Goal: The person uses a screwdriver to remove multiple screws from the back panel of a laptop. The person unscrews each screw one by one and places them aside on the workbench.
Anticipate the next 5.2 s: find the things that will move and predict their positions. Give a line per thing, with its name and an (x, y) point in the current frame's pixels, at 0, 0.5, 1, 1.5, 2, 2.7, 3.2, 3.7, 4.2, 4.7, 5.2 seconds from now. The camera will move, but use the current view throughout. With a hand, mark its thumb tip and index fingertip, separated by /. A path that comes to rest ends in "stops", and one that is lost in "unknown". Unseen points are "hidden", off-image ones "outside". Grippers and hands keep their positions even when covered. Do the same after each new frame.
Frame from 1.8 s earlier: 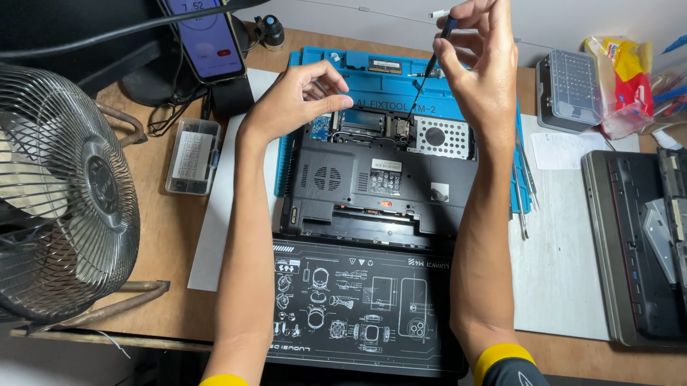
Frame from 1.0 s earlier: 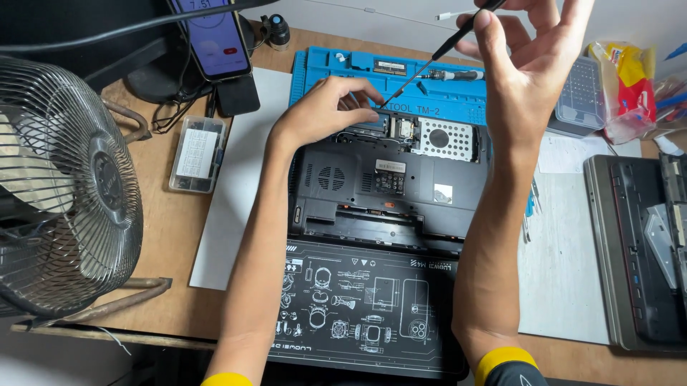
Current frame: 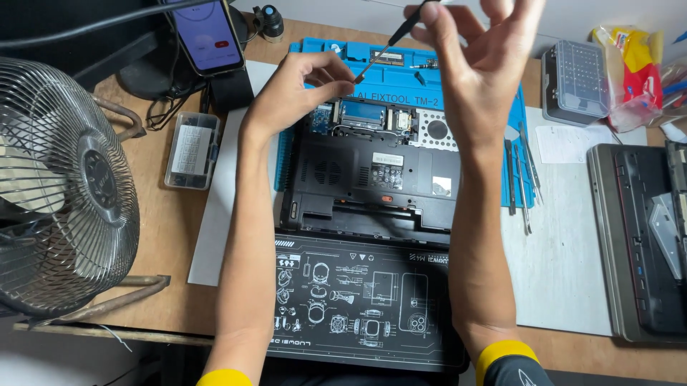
black precision screwdriver with blue cap: (398, 35) (365, 63) (421, 140) (447, 158) (450, 160) (497, 191) (534, 171) (511, 117) (513, 135) (570, 129) (553, 130)
left hand: (357, 88)/(356, 88) (363, 97)/(364, 96) (420, 166)/(422, 159) (441, 182)/(438, 178) (442, 186)/(441, 183) (484, 199)/(487, 193) (517, 190)/(527, 181) (506, 141)/(500, 139) (505, 156)/(495, 153) (503, 151)/(510, 132) (482, 125)/(489, 114)
right hand: (431, 10)/outside (364, 51)/(388, 24) (430, 125)/(442, 107) (468, 154)/(477, 141) (469, 157)/(478, 144) (529, 219)/(561, 189) (542, 182)/(598, 134) (534, 139)/(514, 128) (517, 169)/(606, 101) (581, 117)/(633, 115) (548, 112)/(613, 113)

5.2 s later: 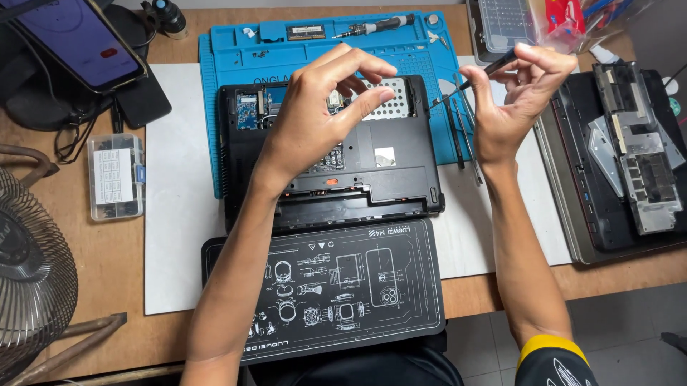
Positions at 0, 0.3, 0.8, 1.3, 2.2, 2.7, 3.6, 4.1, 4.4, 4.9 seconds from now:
black precision screwdriver with blue cap: (473, 80) (470, 75) (471, 73) (473, 75) (466, 71) (414, 92) (360, 157) (365, 149) (337, 138) (303, 165)
left hand: (391, 92)/(395, 78) (387, 89)/(389, 80) (375, 82)/(379, 73) (362, 75)/(366, 70) (314, 54)/(320, 45) (330, 96)/(334, 81) (343, 155)/(358, 137) (349, 162)/(366, 145) (329, 159)/(341, 152) (296, 164)/(306, 157)
right hand: (466, 62)/(523, 52) (466, 58)/(516, 46) (480, 50)/(521, 41) (480, 45)/(528, 44) (479, 38)/(516, 37) (426, 72)/(441, 44) (365, 166)/(367, 146) (374, 151)/(381, 128) (350, 139)/(376, 119) (311, 168)/(328, 147)

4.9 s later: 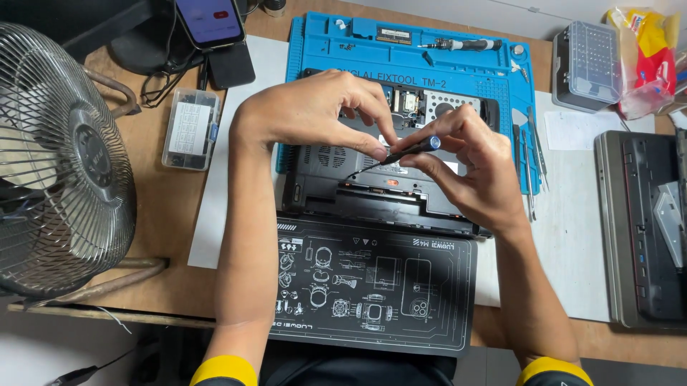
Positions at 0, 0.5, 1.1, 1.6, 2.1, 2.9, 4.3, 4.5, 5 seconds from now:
black precision screwdriver with blue cap: (394, 158) (380, 162) (372, 152) (373, 154) (372, 148) (369, 153) stops
left hand: (387, 156)/(395, 151) (377, 160)/(384, 154) (364, 150)/(371, 140) (368, 149)/(375, 142) (367, 143)/(375, 141) (360, 149)/(370, 138) (357, 146)/(365, 139) stops
right hand: (403, 162)/(427, 146) (370, 178)/(406, 139) (374, 139)/(394, 124) (371, 152)/(386, 141) (365, 154)/(370, 140) (370, 153)/(380, 137) (371, 154)/(371, 138) (374, 150)/(371, 133) (371, 157)/(372, 138)

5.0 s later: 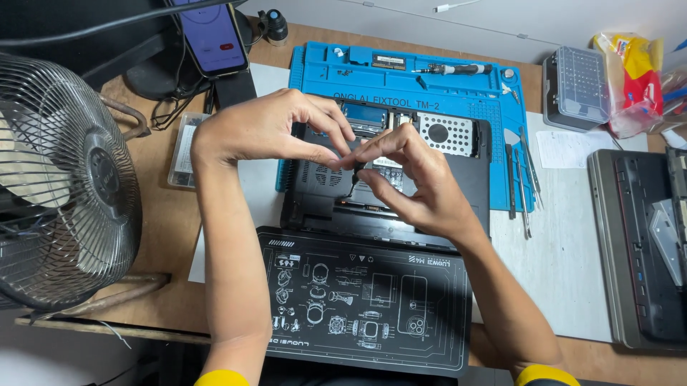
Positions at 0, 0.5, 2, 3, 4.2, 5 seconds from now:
black precision screwdriver with blue cap: (356, 173) (355, 174) (365, 166) (467, 115) stops
left hand: (347, 170)/(355, 163) (346, 171)/(353, 163) (346, 172)/(359, 157) (356, 148)/(353, 150) (356, 149)/(355, 149) (359, 153)/(377, 128)
right hand: (359, 176)/(359, 159) (357, 179)/(355, 163) (372, 164)/(378, 136) (528, 105)/(589, 97) (529, 112)/(603, 97) (519, 113)/(595, 104)

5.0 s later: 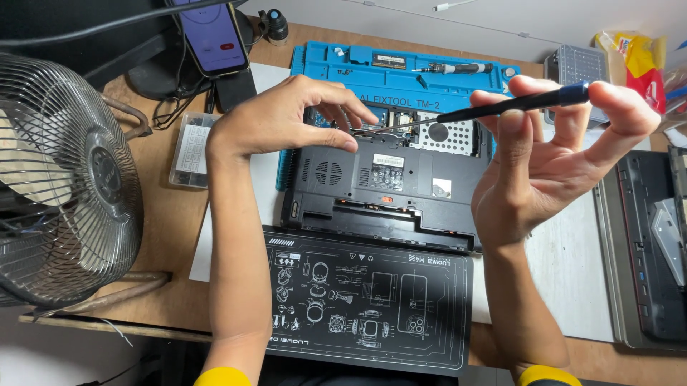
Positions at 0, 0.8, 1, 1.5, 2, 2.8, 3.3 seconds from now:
black precision screwdriver with blue cap: (465, 114) (463, 115) (463, 115) (461, 115) (462, 114) (458, 113) (394, 111)
left hand: (358, 151)/(376, 126) (351, 147)/(371, 110) (349, 148)/(371, 110) (348, 147)/(370, 108) (346, 146)/(369, 108) (346, 144)/(368, 107) (350, 137)/(367, 106)
right hand: (517, 110)/(593, 100) (518, 112)/(591, 103) (517, 110)/(591, 102) (516, 111)/(589, 103) (516, 113)/(588, 105) (511, 111)/(580, 105) (412, 108)/(443, 92)

